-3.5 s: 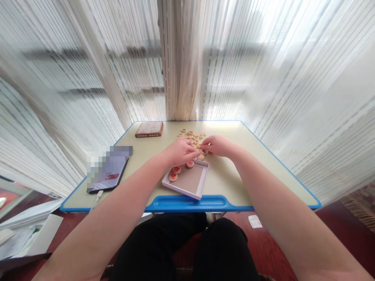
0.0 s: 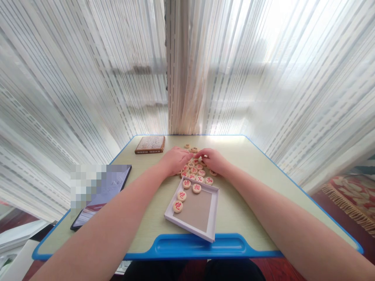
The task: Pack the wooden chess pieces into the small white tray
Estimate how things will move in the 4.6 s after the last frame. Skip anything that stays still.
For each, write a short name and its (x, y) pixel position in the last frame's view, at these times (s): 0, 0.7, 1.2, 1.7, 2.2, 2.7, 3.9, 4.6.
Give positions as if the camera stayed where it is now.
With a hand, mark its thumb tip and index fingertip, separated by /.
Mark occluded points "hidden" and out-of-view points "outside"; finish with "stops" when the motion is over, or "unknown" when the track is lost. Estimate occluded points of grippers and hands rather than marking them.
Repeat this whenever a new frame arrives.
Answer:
small white tray: (193, 207) (193, 207) (193, 207) (193, 207) (193, 207) (193, 207) (193, 207) (207, 205)
left hand: (193, 153)/(192, 160) (196, 159)/(192, 161) (192, 156)/(189, 162) (193, 157)/(191, 160) (194, 154)/(191, 156) (187, 147)/(179, 159) (183, 155)/(187, 152) (179, 157)/(184, 157)
right hand: (204, 157)/(194, 158) (199, 152)/(197, 156) (204, 158)/(197, 157) (215, 149)/(206, 149) (208, 150)/(206, 149) (209, 154)/(202, 153) (197, 188)/(197, 182) (198, 181)/(192, 185)

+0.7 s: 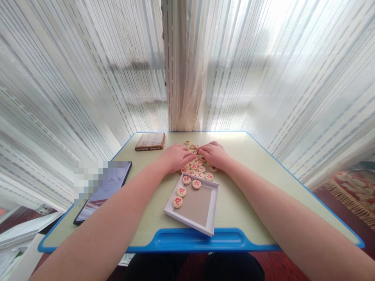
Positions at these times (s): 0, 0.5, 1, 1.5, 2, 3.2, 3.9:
small white tray: (193, 203) (193, 203) (193, 203) (193, 203) (193, 203) (193, 202) (207, 201)
left hand: (196, 155)/(193, 157) (192, 153)/(190, 158) (193, 153)/(192, 156) (194, 150)/(191, 153) (187, 144)/(179, 156) (183, 151)/(187, 149) (179, 153)/(184, 154)
right hand: (199, 149)/(197, 152) (204, 154)/(197, 153) (215, 145)/(206, 145) (209, 146)/(207, 145) (209, 151)/(202, 149) (197, 184)/(197, 178) (198, 178)/(192, 181)

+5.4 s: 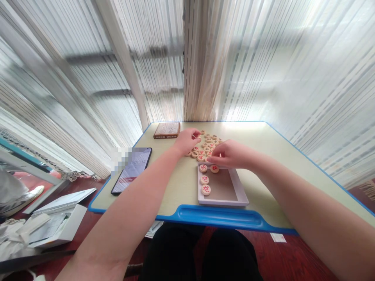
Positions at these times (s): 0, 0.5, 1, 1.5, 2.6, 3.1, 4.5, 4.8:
round wooden chess piece with red character: hidden hidden (199, 138) (209, 141) (212, 144) (215, 164) (225, 184) (225, 184)
left hand: (200, 139)/(201, 135) (200, 144)/(201, 145) (200, 141)/(202, 136) (208, 145)/(212, 136) (207, 145)/(214, 138) (201, 140)/(206, 135) (202, 142)/(208, 137) (205, 140)/(209, 137)
right hand: (207, 159)/(219, 164) (214, 162)/(215, 163) (213, 159)/(215, 162) (212, 144)/(209, 139) (212, 150)/(211, 144) (214, 172)/(218, 169) (209, 168)/(204, 168) (208, 169)/(204, 168)

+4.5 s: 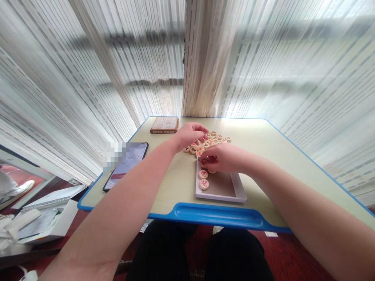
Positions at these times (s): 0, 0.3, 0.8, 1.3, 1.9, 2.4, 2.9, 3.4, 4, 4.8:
round wooden chess piece with red character: (204, 163) (205, 163) (215, 173) (217, 169) (224, 164) (235, 136) (231, 134) hidden hidden hidden
round wooden chess piece with red character: (215, 164) (215, 164) (215, 164) (215, 164) (215, 164) (215, 163) (215, 162) (208, 161) (205, 161) (201, 164)
left hand: (202, 138)/(208, 133) (204, 136)/(209, 133) (206, 136)/(211, 134) (204, 137)/(212, 134) (209, 142)/(214, 142) (224, 166)/(215, 161) (214, 166)/(215, 168) (204, 165)/(209, 166) (201, 164)/(206, 166) (205, 167)/(205, 157)
right hand: (208, 165)/(203, 165) (207, 166)/(203, 166) (215, 169)/(215, 169) (219, 172)/(219, 170) (225, 169)/(226, 167) (233, 137)/(236, 142) (226, 135)/(229, 142) (222, 139)/(225, 147) (220, 143)/(220, 143) (217, 146)/(218, 146)

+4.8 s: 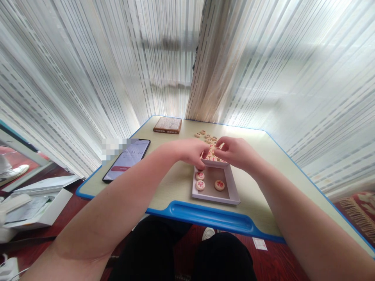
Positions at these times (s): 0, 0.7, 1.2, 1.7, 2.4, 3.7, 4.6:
left hand: (203, 169)/(204, 160) (201, 162)/(203, 161) (195, 157)/(196, 159) (193, 154)/(197, 158) (195, 153)/(199, 156) (199, 156)/(202, 158) (201, 156)/(201, 159)
right hand: (216, 151)/(217, 151) (219, 150)/(219, 150) (202, 166)/(201, 161) (201, 163)/(197, 163) (202, 164)/(198, 164) (208, 172)/(213, 176) (204, 173)/(208, 176)

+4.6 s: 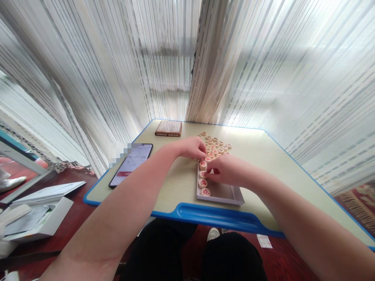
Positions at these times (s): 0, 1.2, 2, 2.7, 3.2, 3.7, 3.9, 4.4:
round wooden chess piece with red character: (206, 192) (206, 192) (206, 192) (206, 192) (206, 192) (206, 192) (206, 192) (215, 194)
round wooden chess piece with red character: (203, 183) (203, 183) (203, 183) (203, 183) (204, 183) (204, 184) (204, 185) (211, 183)
left hand: (204, 158)/(204, 160) (204, 158)/(205, 160) (203, 158)/(204, 160) (196, 155)/(204, 161) (195, 155)/(204, 161) (203, 153)/(199, 157) (202, 136)/(194, 144) (202, 137)/(194, 145)
right hand: (209, 175)/(213, 177) (204, 174)/(213, 177) (202, 173)/(211, 176) (206, 166)/(206, 166) (209, 183)/(202, 180) (203, 184)/(203, 182) (203, 184)/(203, 181) (212, 186)/(209, 189)

